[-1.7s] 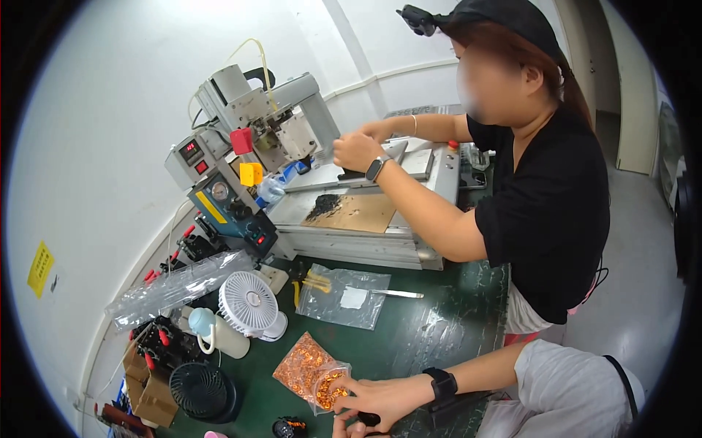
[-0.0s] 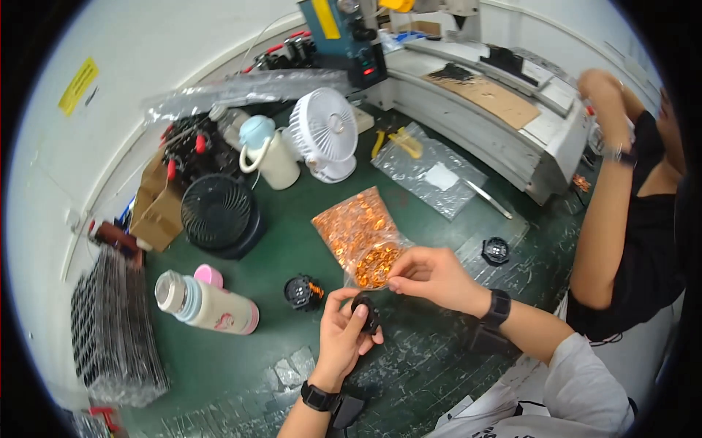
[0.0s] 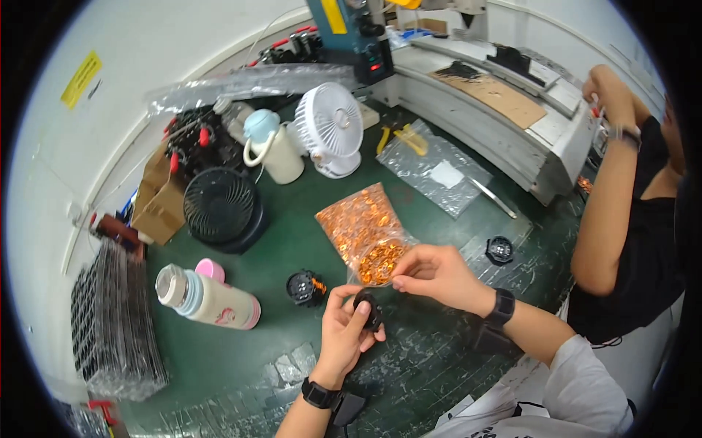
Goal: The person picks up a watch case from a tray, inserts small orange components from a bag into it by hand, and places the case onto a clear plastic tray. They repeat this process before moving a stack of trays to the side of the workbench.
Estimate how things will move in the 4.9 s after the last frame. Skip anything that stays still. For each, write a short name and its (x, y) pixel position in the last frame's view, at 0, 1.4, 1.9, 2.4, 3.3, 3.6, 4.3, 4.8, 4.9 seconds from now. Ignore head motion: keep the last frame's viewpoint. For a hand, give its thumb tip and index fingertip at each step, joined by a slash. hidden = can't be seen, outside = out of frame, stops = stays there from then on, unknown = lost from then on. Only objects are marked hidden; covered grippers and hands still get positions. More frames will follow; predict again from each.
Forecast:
black watch case: (369, 311) (380, 317) (385, 321) (356, 314) (299, 289) stops
black watch case: (499, 251) (499, 251) (499, 251) (474, 264) (412, 292) (377, 312) (364, 308) (369, 307) (370, 308)
left hand: (363, 299)/(358, 283) (375, 306)/(373, 290) (382, 313)/(382, 296) (343, 299)/(334, 283) (395, 311)/(384, 302) (370, 303)/(364, 295) (356, 299)/(353, 291) (359, 297)/(358, 287) (361, 297)/(361, 287)
right hand: (399, 282)/(398, 273) (400, 315)/(395, 309) (403, 321)/(401, 303) (427, 280)/(424, 251) (414, 311)/(415, 270) (409, 268)/(404, 256) (395, 273)/(394, 267) (406, 259)/(408, 253) (410, 256)/(412, 250)

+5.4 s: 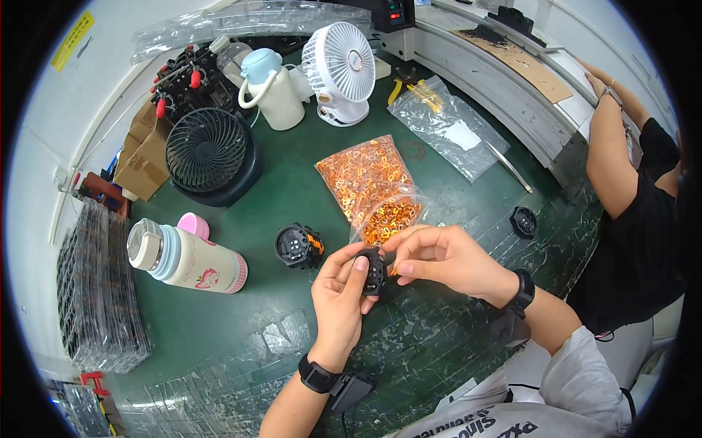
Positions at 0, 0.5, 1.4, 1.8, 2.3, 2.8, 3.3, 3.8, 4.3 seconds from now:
black watch case: (372, 272) (376, 273) (379, 275) (384, 283) (383, 286) (277, 248) (290, 243) stops
black watch case: (524, 222) (524, 222) (524, 222) (524, 222) (524, 222) (518, 217) (477, 223) (370, 275) (365, 275)
left hand: (361, 258)/(362, 244) (365, 260)/(366, 244) (369, 262)/(368, 246) (376, 265)/(372, 248) (375, 269)/(376, 254) (262, 233)/(259, 225) (358, 254)/(340, 239) (358, 262)/(351, 255) (353, 259)/(351, 250)
right hand: (402, 266)/(394, 262) (402, 273)/(395, 269) (404, 278)/(402, 268) (408, 283)/(424, 262) (401, 296)/(401, 265) (511, 231)/(517, 184) (475, 245)/(477, 211) (405, 240)/(399, 227) (397, 248)/(397, 237)

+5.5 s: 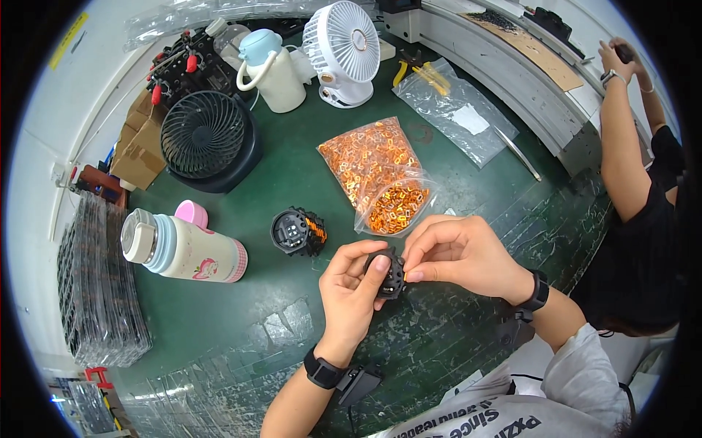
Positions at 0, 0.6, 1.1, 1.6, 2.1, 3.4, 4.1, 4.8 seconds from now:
black watch case: (387, 275) (397, 283) (284, 235) hidden hidden hidden hidden hidden
stack of black watch cases: (299, 232) (299, 232) (299, 232) (299, 232) (299, 232) (299, 232) (301, 227) (212, 402)
clear plastic tray: hidden hidden hidden hidden hidden (73, 322) (201, 361) (201, 361)
small orange component: (405, 276) (417, 286) hidden hidden hidden hidden hidden hidden
left hand: (384, 257)/(380, 243) (396, 268)/(389, 251) (279, 221)/(275, 209) (291, 208)/(286, 195) (267, 119)/(251, 81) (141, 404)/(116, 403) (313, 247)/(272, 203) (233, 400)/(198, 392)
right hand: (414, 277)/(410, 265) (422, 285)/(430, 258) (428, 240)/(427, 222) (436, 234)/(435, 223) (426, 241)/(424, 233) (424, 255)/(424, 247) (420, 248)/(420, 240) (435, 235)/(435, 230)

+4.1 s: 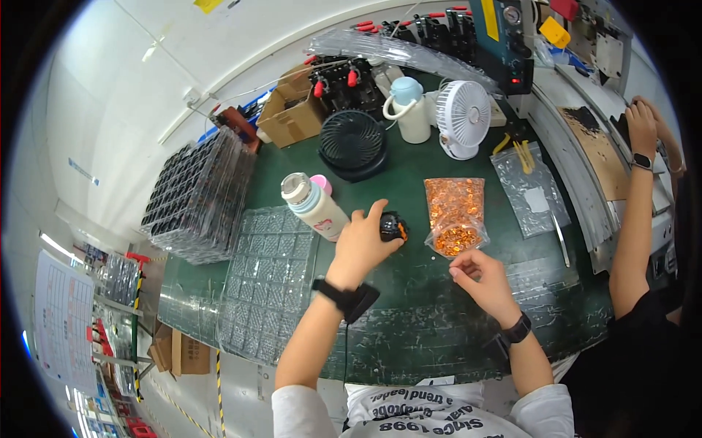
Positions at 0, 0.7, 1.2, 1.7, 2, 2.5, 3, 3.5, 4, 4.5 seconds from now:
stack of black watch cases: (392, 228) (279, 304) (272, 357) (242, 348) (243, 342) (229, 338) (218, 329) (227, 311) hidden hidden
left hand: (394, 243)/(381, 206) (294, 308)/(275, 293) (281, 359)/(264, 347) (258, 352)/(242, 339) (256, 349)/(242, 333) (243, 343)/(227, 329) (232, 334)/(218, 317) (240, 313)/(224, 299) (231, 336)/(227, 328) (359, 286)/(362, 260)
right hand: (454, 270)/(457, 266) (467, 267)/(468, 265) (455, 275)/(457, 272) (455, 275)/(457, 272) (454, 276)/(456, 273) (456, 276)/(457, 273) (453, 278)/(455, 275) (452, 281)/(453, 277) (452, 282)/(454, 279) (435, 296)/(437, 291)

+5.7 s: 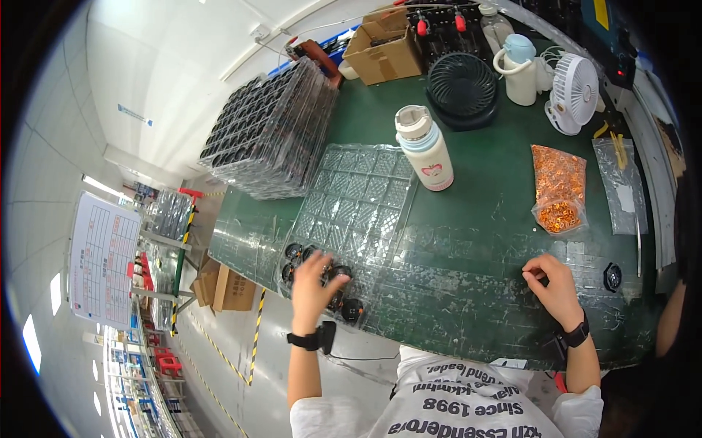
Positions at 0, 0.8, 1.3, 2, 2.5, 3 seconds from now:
black watch case: (612, 277) (612, 277) (537, 270) (531, 247) stops
left hand: (336, 274)/(325, 255) (607, 282)/(593, 265) (536, 288)/(542, 255) (527, 267)/(534, 230) stops
right hand: (527, 275)/(529, 270) (595, 342)/(605, 336) (562, 231)/(563, 222) (553, 244)/(558, 238) (548, 247)/(548, 241) (545, 251)/(544, 244)

